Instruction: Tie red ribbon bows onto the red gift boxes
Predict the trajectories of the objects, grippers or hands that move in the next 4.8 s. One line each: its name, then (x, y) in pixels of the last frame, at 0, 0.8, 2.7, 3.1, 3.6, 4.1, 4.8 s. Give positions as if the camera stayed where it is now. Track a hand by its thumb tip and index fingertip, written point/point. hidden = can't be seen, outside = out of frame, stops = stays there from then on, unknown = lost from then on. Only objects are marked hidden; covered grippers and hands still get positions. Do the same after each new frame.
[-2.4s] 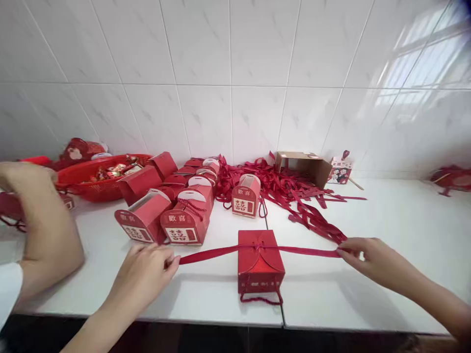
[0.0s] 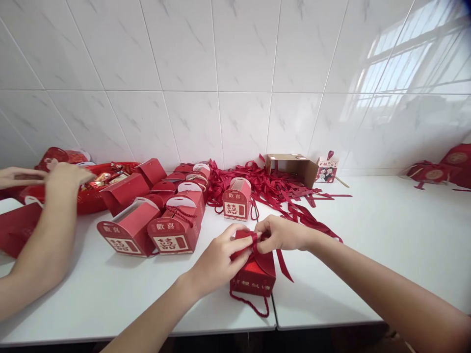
red gift box with rope handle: (254, 268) (253, 261) (369, 188) (393, 183) stops
red satin ribbon: (255, 240) (248, 238) (374, 178) (396, 173) stops
red double-happiness gift box: (237, 200) (237, 200) (237, 200) (237, 200) (236, 224) (240, 262) (233, 263)
left hand: (249, 249)/(262, 245) (235, 237)/(234, 247) (218, 289)/(225, 264) (216, 281)/(223, 265) (208, 279)/(209, 257) (243, 284)/(250, 262) (244, 276)/(247, 256)
right hand: (261, 251)/(267, 249) (273, 245)/(275, 247) (337, 200)/(343, 197) (259, 209)/(258, 198) (248, 226)/(250, 229) (268, 272)/(259, 264) (304, 197)/(308, 202)

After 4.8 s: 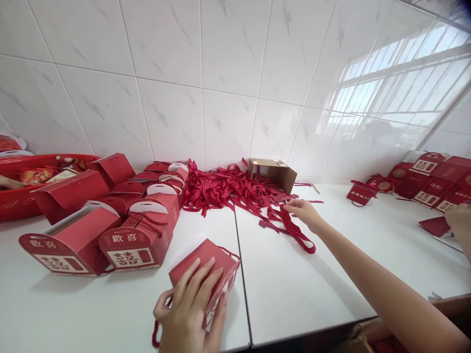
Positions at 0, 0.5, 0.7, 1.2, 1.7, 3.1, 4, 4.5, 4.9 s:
red double-happiness gift box: (206, 282) (206, 282) (206, 282) (206, 280) (204, 282) (196, 284) (199, 291) (204, 287) (205, 291)
red satin ribbon: (285, 210) (309, 219) (301, 270) (293, 264) (240, 264) (227, 265) (244, 302) (236, 301) (230, 282)
left hand: (219, 296)/(223, 272) (220, 293)/(223, 271) (220, 293)/(224, 271) (210, 292)/(221, 269) (209, 290)/(212, 265) (210, 294)/(223, 260) (183, 252)/(170, 220) (204, 244)/(188, 217) (206, 248)/(201, 220)
right hand: (283, 206)/(287, 210) (297, 203)/(291, 201) (296, 260)/(289, 264) (255, 260)/(250, 267) (251, 266)/(249, 278) (236, 273)/(238, 284) (263, 248)/(256, 263) (240, 309)/(246, 328) (232, 264)/(232, 284)

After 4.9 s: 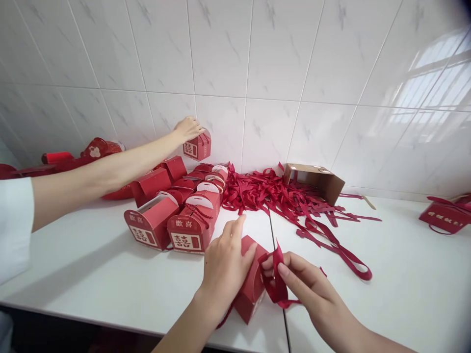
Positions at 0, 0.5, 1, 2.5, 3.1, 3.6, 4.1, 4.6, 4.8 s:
red double-happiness gift box: (249, 280) (246, 278) (270, 296) stops
red satin ribbon: (277, 277) (271, 273) (267, 273) (260, 264) (262, 267) (263, 267) (270, 271) stops
left hand: (248, 242)/(245, 215) (238, 250)/(232, 220) (264, 293)/(251, 249) (250, 243)/(248, 264) (245, 250)/(247, 270) (250, 266)/(246, 281) (246, 268)/(244, 280) (251, 272)/(247, 277) (252, 273)/(248, 280)
right hand: (280, 260)/(278, 280) (270, 256)/(270, 278) (268, 269)/(275, 288) (269, 265)/(281, 279) (265, 259)/(277, 276) (260, 257)/(275, 274) (263, 262)/(274, 274) (261, 261)/(278, 274) (261, 259)/(279, 273)

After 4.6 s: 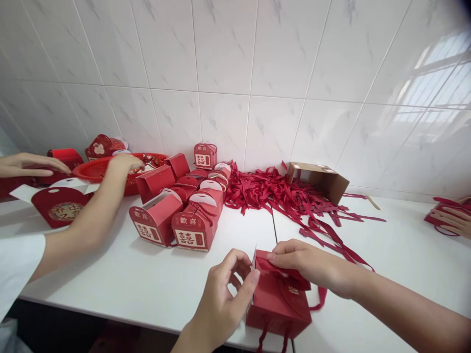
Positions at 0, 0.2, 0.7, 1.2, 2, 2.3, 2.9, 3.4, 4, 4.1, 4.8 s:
red satin ribbon: (276, 269) (275, 268) (268, 266) (257, 264) (275, 266) (278, 264) (276, 272) (275, 272) (273, 269) (273, 266) (274, 262)
left hand: (256, 270)/(252, 275) (257, 272)/(253, 278) (255, 251)/(251, 269) (207, 273)/(195, 287) (254, 246)/(247, 266) (261, 256)/(251, 269) (252, 258)/(231, 266) (246, 264)/(231, 283) (224, 265)/(214, 271) (216, 265)/(208, 267) (235, 273)/(241, 268)
right hand: (266, 260)/(283, 272) (266, 257)/(285, 272) (260, 253)/(279, 272) (282, 267)/(281, 254) (302, 253)/(309, 254) (302, 262)/(299, 267) (295, 268)/(311, 268) (308, 276)/(318, 278) (323, 281)/(324, 280) (325, 277)/(328, 275) (317, 282)/(308, 272)

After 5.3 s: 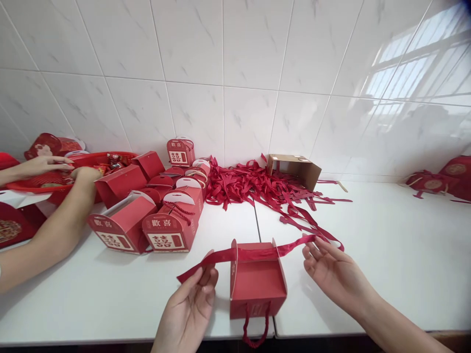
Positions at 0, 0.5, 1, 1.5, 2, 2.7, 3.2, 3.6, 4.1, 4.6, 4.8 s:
red satin ribbon: (255, 253) (256, 255) (257, 251) (260, 252) (262, 257) (266, 259) (282, 197) (269, 212) (265, 208) (255, 252) (252, 256)
left hand: (203, 277)/(203, 268) (211, 285)/(214, 263) (197, 243)/(196, 238) (204, 212)/(201, 204) (227, 185)/(233, 186) (238, 171)/(244, 175) (272, 198)/(266, 220) (264, 211)/(261, 237) (237, 210)/(244, 217) (167, 266)/(167, 275) (166, 272)/(167, 283)
right hand: (315, 239)/(318, 240) (314, 246)/(318, 247) (314, 248)/(316, 247) (320, 211)/(319, 211) (321, 179)/(318, 183) (322, 169)/(321, 183) (291, 192)/(285, 193) (288, 210)/(269, 210) (307, 217)/(289, 204) (336, 258)/(347, 275) (336, 264)/(342, 277)

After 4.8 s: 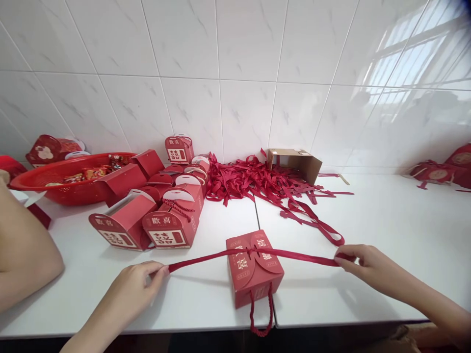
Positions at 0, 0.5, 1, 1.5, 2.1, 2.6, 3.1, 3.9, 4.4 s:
red satin ribbon: (252, 250) (254, 249) (257, 253) (256, 250) (255, 252) (257, 243) (258, 242) (258, 245) (258, 248)
left hand: (168, 267)/(169, 278) (242, 258)/(244, 246) (244, 260)/(248, 246) (244, 256)/(229, 244) (226, 273)/(219, 275) (256, 243)/(264, 245) (250, 252)/(265, 245) (236, 245)/(242, 250) (241, 240)/(237, 252)
right hand: (335, 257)/(340, 269) (268, 262)/(264, 227) (266, 269)/(255, 246) (283, 242)/(288, 236) (291, 247)/(299, 263) (262, 242)/(264, 257) (262, 250)/(263, 258) (280, 253)/(284, 254) (287, 250)/(291, 254)

